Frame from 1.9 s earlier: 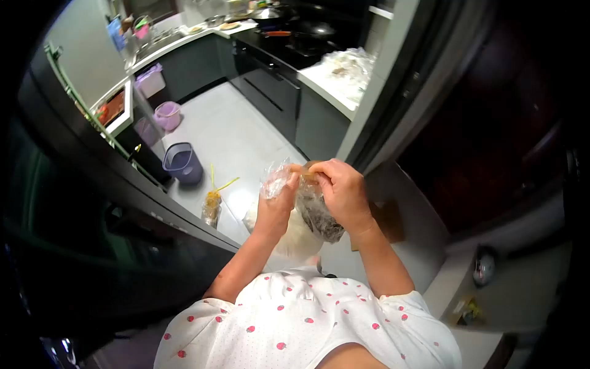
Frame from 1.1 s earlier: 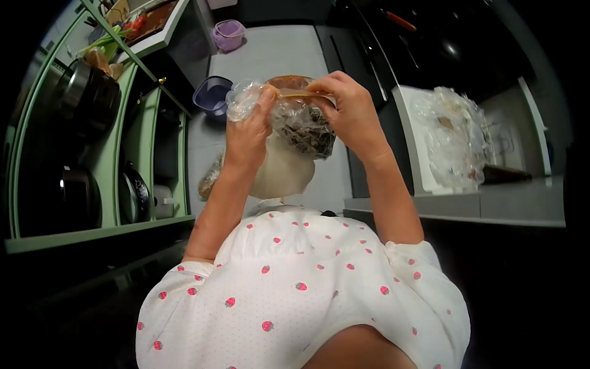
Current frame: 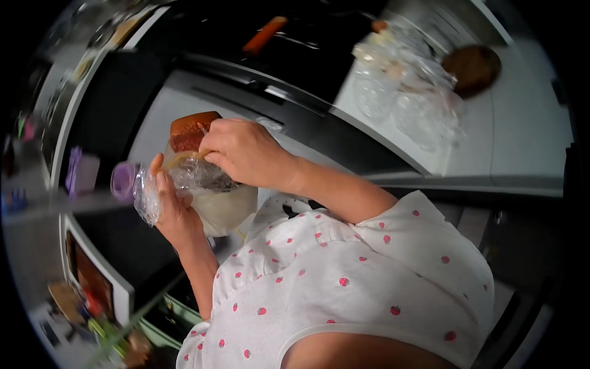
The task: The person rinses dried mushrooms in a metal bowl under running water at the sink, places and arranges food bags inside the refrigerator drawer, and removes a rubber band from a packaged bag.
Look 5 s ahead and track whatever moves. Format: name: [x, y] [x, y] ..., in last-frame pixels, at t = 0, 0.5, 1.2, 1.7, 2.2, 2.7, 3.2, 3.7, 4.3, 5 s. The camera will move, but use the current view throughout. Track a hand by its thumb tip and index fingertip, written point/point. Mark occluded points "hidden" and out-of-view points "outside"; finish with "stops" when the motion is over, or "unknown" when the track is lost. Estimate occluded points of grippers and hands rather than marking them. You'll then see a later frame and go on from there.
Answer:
clear bag of dried mushrooms: [203, 175] [350, 135] [403, 93] [366, 91] [264, 133] [143, 254] [100, 235] [72, 219] [45, 226] [46, 226]
plastic bag of white food: [224, 208] [332, 162] [395, 124] [367, 126] [245, 192] [135, 291] [85, 273] [59, 246] [45, 243] [54, 249]
small packet of red spice: [192, 134] [352, 100] [412, 103] [416, 120] stops
left hand: [162, 174]/[163, 159] [313, 92]/[307, 81] [389, 66]/[384, 62] [348, 68]/[341, 62] [171, 159]/[191, 144] [88, 269]/[93, 257] [58, 249]/[63, 241] [38, 222]/[42, 218] [64, 263]/[68, 261] [65, 262]/[61, 252]
right hand: [212, 157]/[207, 152] [373, 104]/[372, 103] [420, 93]/[423, 86] [361, 88]/[356, 84] [263, 102]/[251, 98] [129, 244]/[108, 237] [92, 248]/[89, 253] [62, 226]/[64, 225] [37, 231]/[38, 232] [39, 237]/[40, 240]

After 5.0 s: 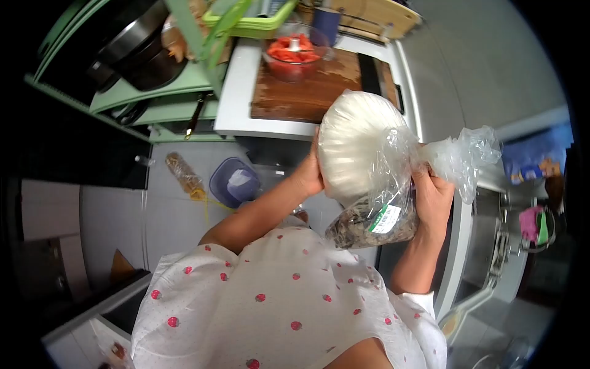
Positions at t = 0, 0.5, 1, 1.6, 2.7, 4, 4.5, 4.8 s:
clear bag of dried mushrooms: [376, 212] [213, 181] [159, 179] [123, 240] [131, 185] [135, 153] [123, 156] [113, 166]
plastic bag of white food: [361, 146] [201, 130] [152, 145] [111, 231] [135, 174] [149, 138] [142, 136] [140, 135]
left hand: [323, 127]/[356, 133] [197, 133]/[219, 126] [154, 151]/[167, 141] [126, 236]/[125, 230] [131, 190]/[142, 183] [150, 161]/[158, 155] [144, 155]/[153, 151] [138, 154]/[149, 150]
right hand: [414, 165]/[411, 154] [221, 135]/[222, 132] [154, 132]/[155, 134] [105, 221]/[109, 215] [129, 174]/[131, 173] [138, 142]/[139, 143] [126, 143]/[128, 144] [120, 149]/[122, 152]

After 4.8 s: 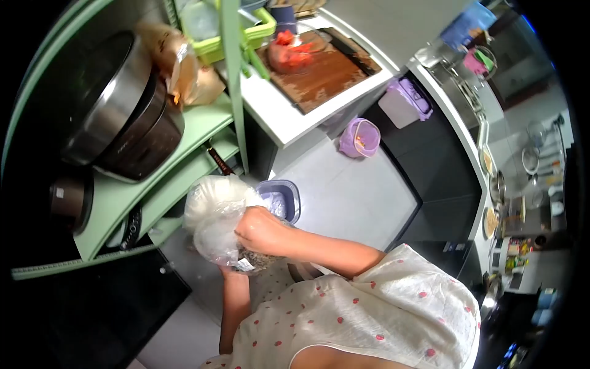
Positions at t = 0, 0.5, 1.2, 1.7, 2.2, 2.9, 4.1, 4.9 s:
clear bag of dried mushrooms: [251, 258] [335, 176] [318, 118] [310, 114] [309, 125] [326, 140] [361, 127] [479, 144]
plastic bag of white food: [219, 210] [277, 136] [272, 94] [269, 94] [267, 94] [269, 99] [264, 95] [264, 95]
left hand: [217, 239]/[225, 225] [253, 162]/[271, 151] [257, 99]/[277, 96] [260, 104]/[256, 105] [250, 111]/[249, 110] [274, 101]/[251, 99] [337, 125]/[336, 123] [464, 129]/[456, 124]
right hand: [240, 234]/[247, 233] [330, 138]/[323, 137] [313, 81]/[307, 78] [308, 84]/[302, 79] [303, 98]/[293, 81] [308, 116]/[311, 89] [372, 94]/[364, 94] [480, 135]/[480, 135]

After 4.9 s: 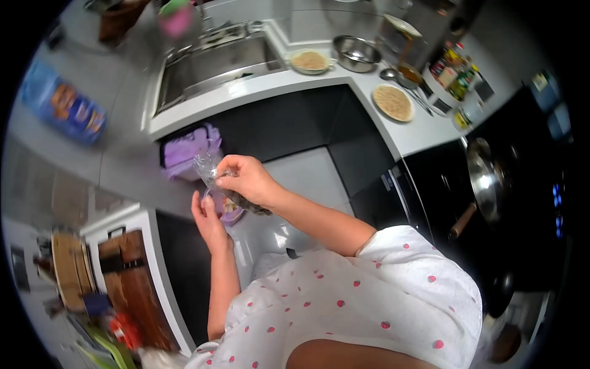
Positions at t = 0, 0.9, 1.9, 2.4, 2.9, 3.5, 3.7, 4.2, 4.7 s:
clear bag of dried mushrooms: [235, 191] [272, 102] [250, 50] [249, 55] [256, 49] [258, 69] stops
left hand: [208, 197]/[202, 192] [261, 78]/[265, 80] [234, 44]/[231, 47] [242, 43]/[242, 45] [264, 42]/[263, 43] [254, 73]/[250, 71] stops
right hand: [219, 182]/[219, 178] [271, 85]/[275, 84] [265, 40]/[267, 42] [249, 45]/[249, 45] [255, 65]/[252, 64] [260, 71]/[261, 56] [257, 72]/[257, 56] [255, 73]/[257, 59] [254, 72]/[255, 62]

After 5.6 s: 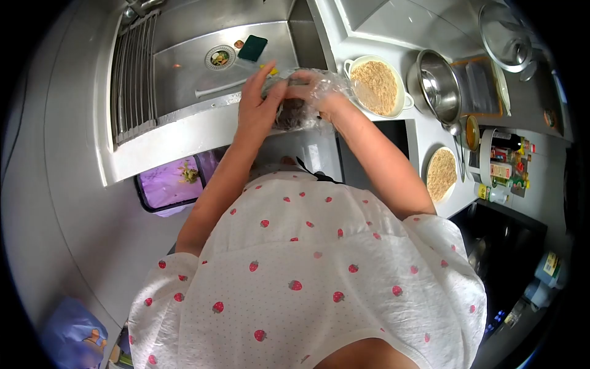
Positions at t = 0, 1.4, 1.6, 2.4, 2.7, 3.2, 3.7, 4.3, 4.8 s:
clear bag of dried mushrooms: [295, 103] [304, 89] [304, 89] [304, 101] [316, 105] [420, 99] [468, 90] [475, 100] [464, 89]
handful of dried mushrooms: hidden [325, 84] [328, 88] [341, 105] [363, 112] [514, 142] [537, 144] [532, 135] [538, 134]
left hand: [284, 90]/[275, 66] [300, 57]/[304, 49] [301, 56]/[306, 49] [305, 60]/[312, 56] [326, 58]/[334, 56] [442, 41]/[435, 38] [491, 55]/[485, 53] [495, 68]/[489, 65] [492, 66]/[481, 64]
right hand: [283, 92]/[284, 83] [314, 62]/[313, 62] [322, 63]/[315, 65] [335, 79]/[326, 78] [353, 83]/[344, 79] [479, 84]/[461, 77] [514, 92]/[505, 86] [509, 94]/[502, 87] [515, 96]/[509, 90]

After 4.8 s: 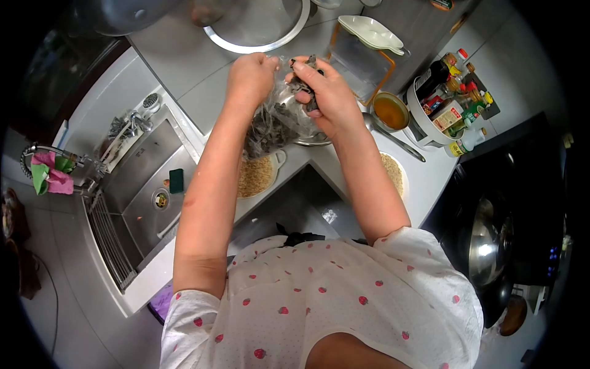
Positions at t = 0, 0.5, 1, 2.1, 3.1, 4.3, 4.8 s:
clear bag of dried mushrooms: [271, 120] [277, 122] [281, 120] [289, 129] [280, 178] [280, 171] [283, 157]
handful of dried mushrooms: [305, 85] [359, 68] [339, 107] [333, 131] [333, 131] [333, 131] hidden
left hand: [275, 59]/[270, 69] [278, 64]/[273, 74] [270, 63]/[269, 72] [278, 68]/[278, 77] [291, 104]/[288, 111] [269, 98]/[270, 107] [273, 84]/[277, 92]
right hand: [298, 64]/[295, 64] [361, 47]/[348, 45] [327, 95]/[327, 95] [335, 105]/[342, 97] [272, 176]/[280, 159] [272, 163]/[272, 158] [307, 127]/[300, 113]

